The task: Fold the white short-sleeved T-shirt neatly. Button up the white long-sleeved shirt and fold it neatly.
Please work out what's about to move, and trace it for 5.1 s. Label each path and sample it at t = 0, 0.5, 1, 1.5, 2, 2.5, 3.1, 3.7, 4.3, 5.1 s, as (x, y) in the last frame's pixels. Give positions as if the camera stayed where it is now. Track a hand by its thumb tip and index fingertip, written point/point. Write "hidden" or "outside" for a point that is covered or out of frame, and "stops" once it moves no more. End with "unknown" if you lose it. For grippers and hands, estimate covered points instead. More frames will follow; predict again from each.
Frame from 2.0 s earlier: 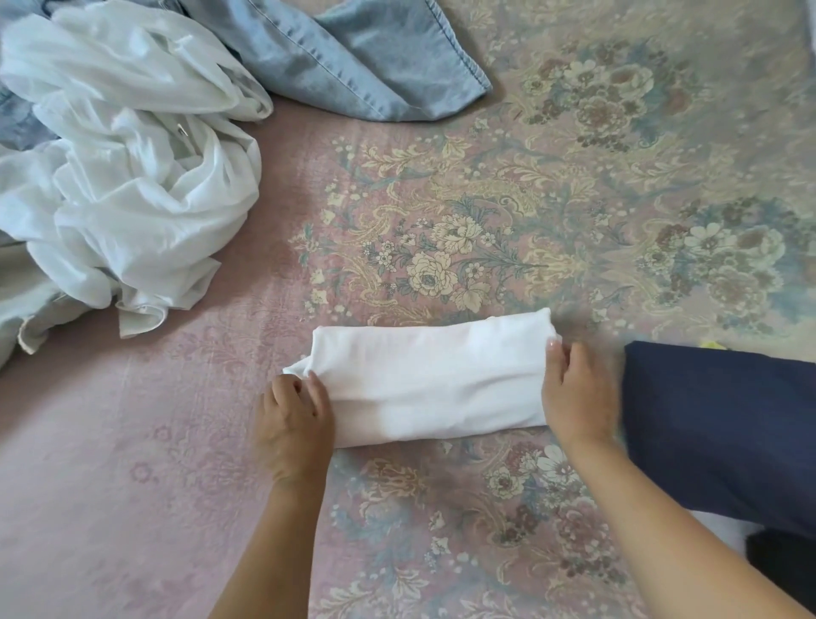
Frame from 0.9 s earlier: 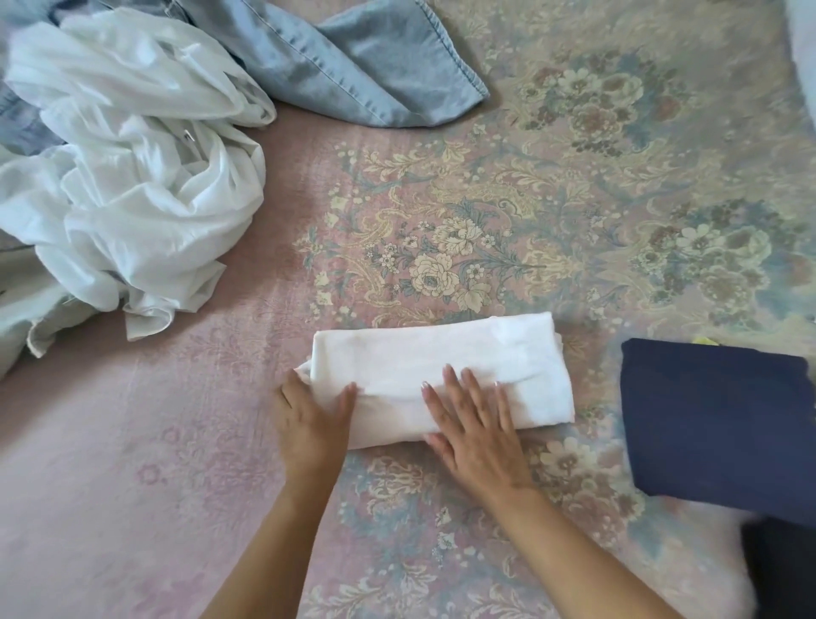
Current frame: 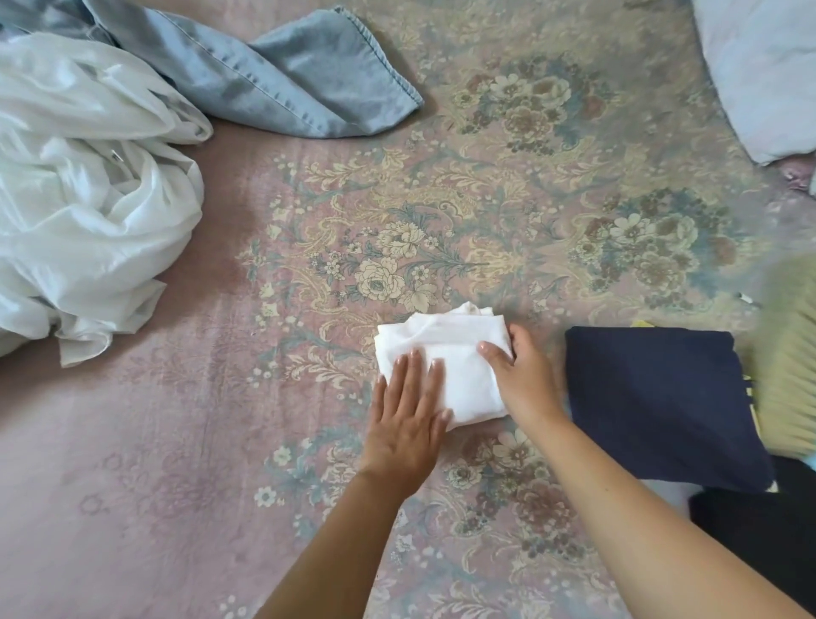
white folded T-shirt: (449, 366) (448, 366) (446, 344) (619, 250) (602, 288) stops
white button-up shirt: (92, 191) (92, 191) (92, 191) (92, 191) (92, 191) (92, 191) (92, 191) (191, 236) (302, 304) (312, 306)
left hand: (441, 405)/(430, 360) (452, 452)/(438, 361) (426, 399)/(457, 364) (602, 306)/(615, 280) (409, 378)/(409, 347) (260, 395)/(228, 349) (259, 392)/(248, 369) (159, 419)/(140, 373) (293, 437)/(293, 384) (215, 395)/(212, 341)
right hand: (484, 342)/(493, 336) (454, 433)/(463, 344) (516, 410)/(486, 351) (667, 317)/(652, 257) (531, 340)/(521, 293) (323, 351)/(312, 308) (102, 320)/(103, 323) (313, 371)/(300, 352) (449, 383)/(446, 388) (260, 255)/(270, 254)

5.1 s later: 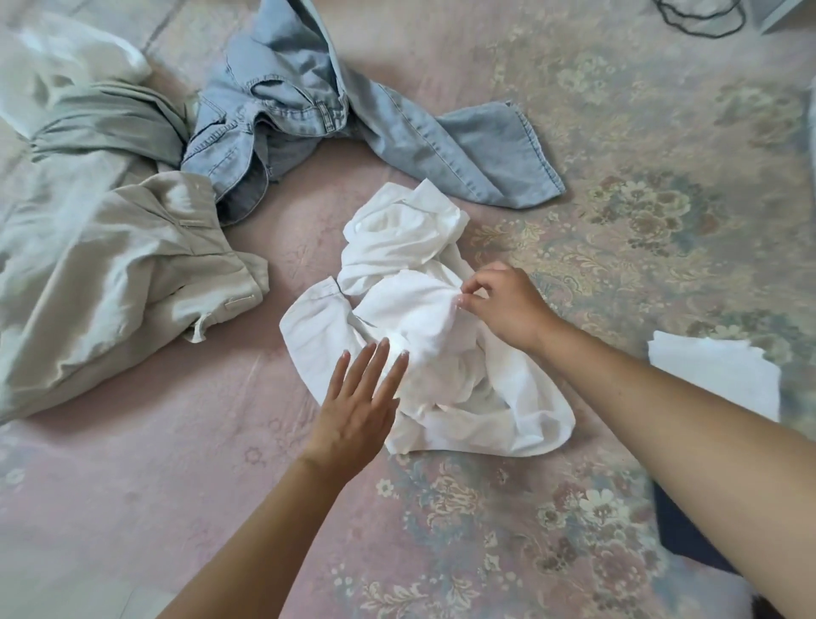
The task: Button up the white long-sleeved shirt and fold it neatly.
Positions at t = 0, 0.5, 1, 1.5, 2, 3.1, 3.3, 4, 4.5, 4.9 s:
white button-up shirt: (421, 332) (469, 307) (589, 123) (477, 306) (430, 336) (446, 339) (472, 315) (763, 147) hidden hidden
left hand: (392, 395)/(401, 353) outside unknown

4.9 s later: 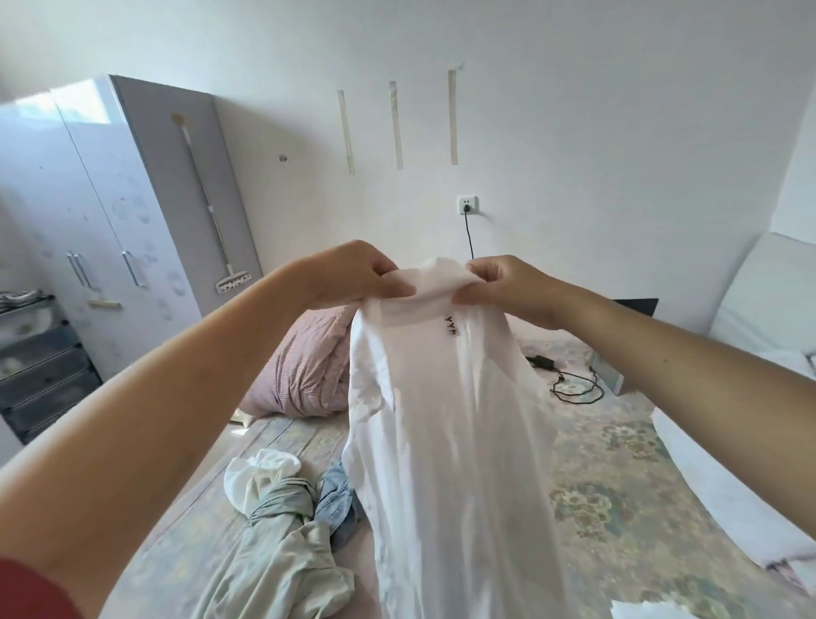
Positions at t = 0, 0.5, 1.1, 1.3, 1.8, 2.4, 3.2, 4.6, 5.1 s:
white button-up shirt: (453, 447) (506, 480) (581, 552) (569, 595) outside outside outside outside outside
left hand: (418, 296)/(384, 307) (431, 311)/(424, 315) (464, 373)/(440, 372) (440, 397)/(423, 403) (400, 547)/(395, 564) outside/(421, 613) outside outside outside
right hand: (454, 299)/(471, 300) (497, 310)/(515, 310) (576, 335)/(598, 340) (573, 371)/(602, 371) (507, 529)/(500, 535) (505, 582)/(500, 578) outside outside outside

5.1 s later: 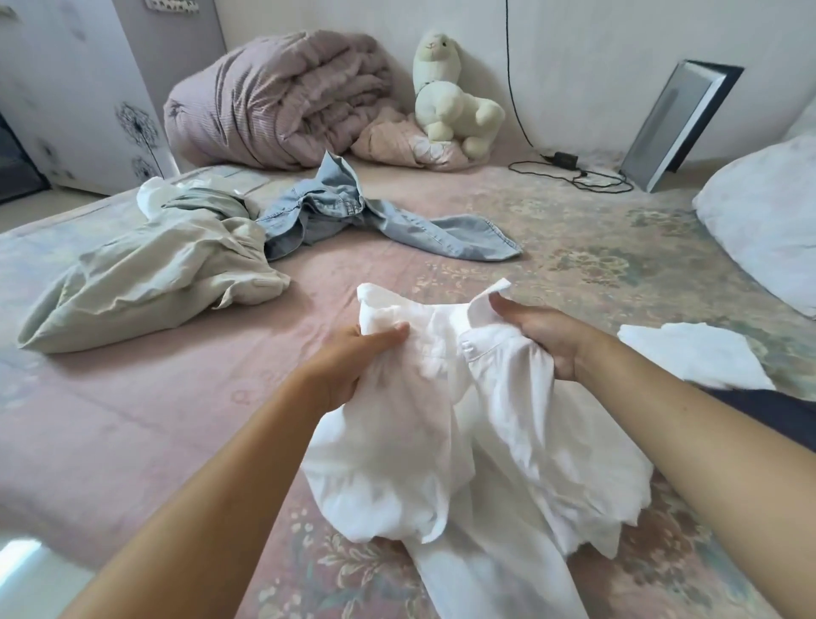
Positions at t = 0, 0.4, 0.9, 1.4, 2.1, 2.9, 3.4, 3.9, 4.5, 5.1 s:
white button-up shirt: (474, 440) (446, 405) (435, 380) (454, 403) (429, 397) stops
left hand: (409, 326)/(410, 338) (411, 313)/(414, 317) (399, 309)/(380, 277) (440, 368)/(405, 379) (436, 385)/(387, 327) (391, 335)/(395, 348) (419, 337)/(423, 341) (418, 335)/(422, 338) (420, 339)/(426, 341) (423, 340)/(424, 345)
right hand: (482, 297)/(470, 322) (463, 311)/(460, 305) (463, 302)/(469, 282) (443, 299)/(453, 285) (420, 403)/(429, 383) (440, 330)/(444, 333) (429, 328)/(428, 334) (424, 331)/(426, 345) (424, 329)/(426, 352) (421, 332)/(423, 352)

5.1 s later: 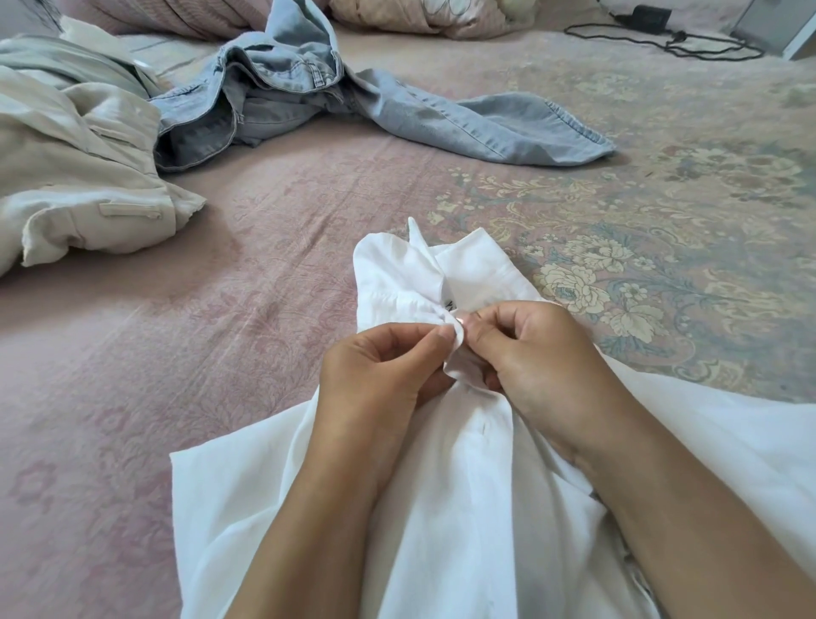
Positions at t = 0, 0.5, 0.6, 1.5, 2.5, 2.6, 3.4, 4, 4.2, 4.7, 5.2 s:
white button-up shirt: (474, 459) (477, 459) (478, 460) (481, 454) (516, 466) (521, 476) (523, 488) (503, 488) (501, 489) (508, 490) (513, 496)
left hand: (459, 332)/(464, 347) (458, 330)/(458, 329) (461, 333)/(461, 332) (445, 312)/(456, 329) (498, 369)/(461, 352) (508, 396)/(473, 388) (482, 386)/(465, 380) (458, 355)/(482, 376) (458, 356)/(483, 377) (476, 356)/(500, 374) (490, 362)/(519, 373)
right hand: (453, 311)/(456, 353) (449, 313)/(451, 339) (453, 316)/(454, 338) (455, 301)/(469, 287) (466, 242)/(467, 226) (457, 233)/(458, 219) (501, 401)/(509, 378) (507, 387)/(517, 375) (509, 422)/(519, 400) (521, 347)/(528, 364) (500, 348)/(509, 373)

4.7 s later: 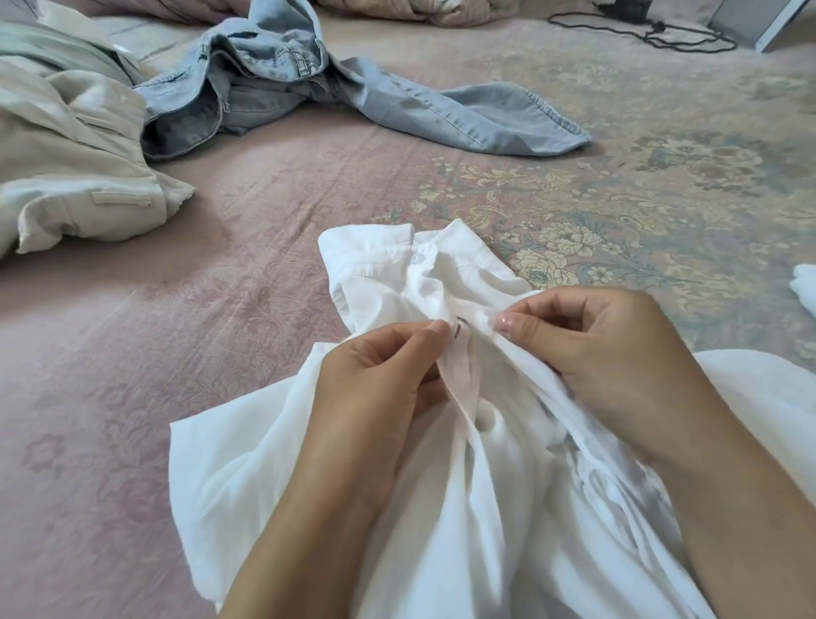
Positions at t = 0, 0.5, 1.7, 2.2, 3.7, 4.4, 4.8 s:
white button-up shirt: (478, 447) (482, 451) (487, 457) (484, 456) outside outside outside
left hand: (451, 331)/(471, 345) (463, 336)/(488, 345) (475, 346)/(474, 351) (448, 305)/(451, 325) (474, 478)/(438, 515) outside outside
right hand: (492, 323)/(498, 338) (473, 323)/(480, 346) (478, 331)/(475, 368) (470, 313)/(459, 345) (597, 514)/(644, 521) outside outside

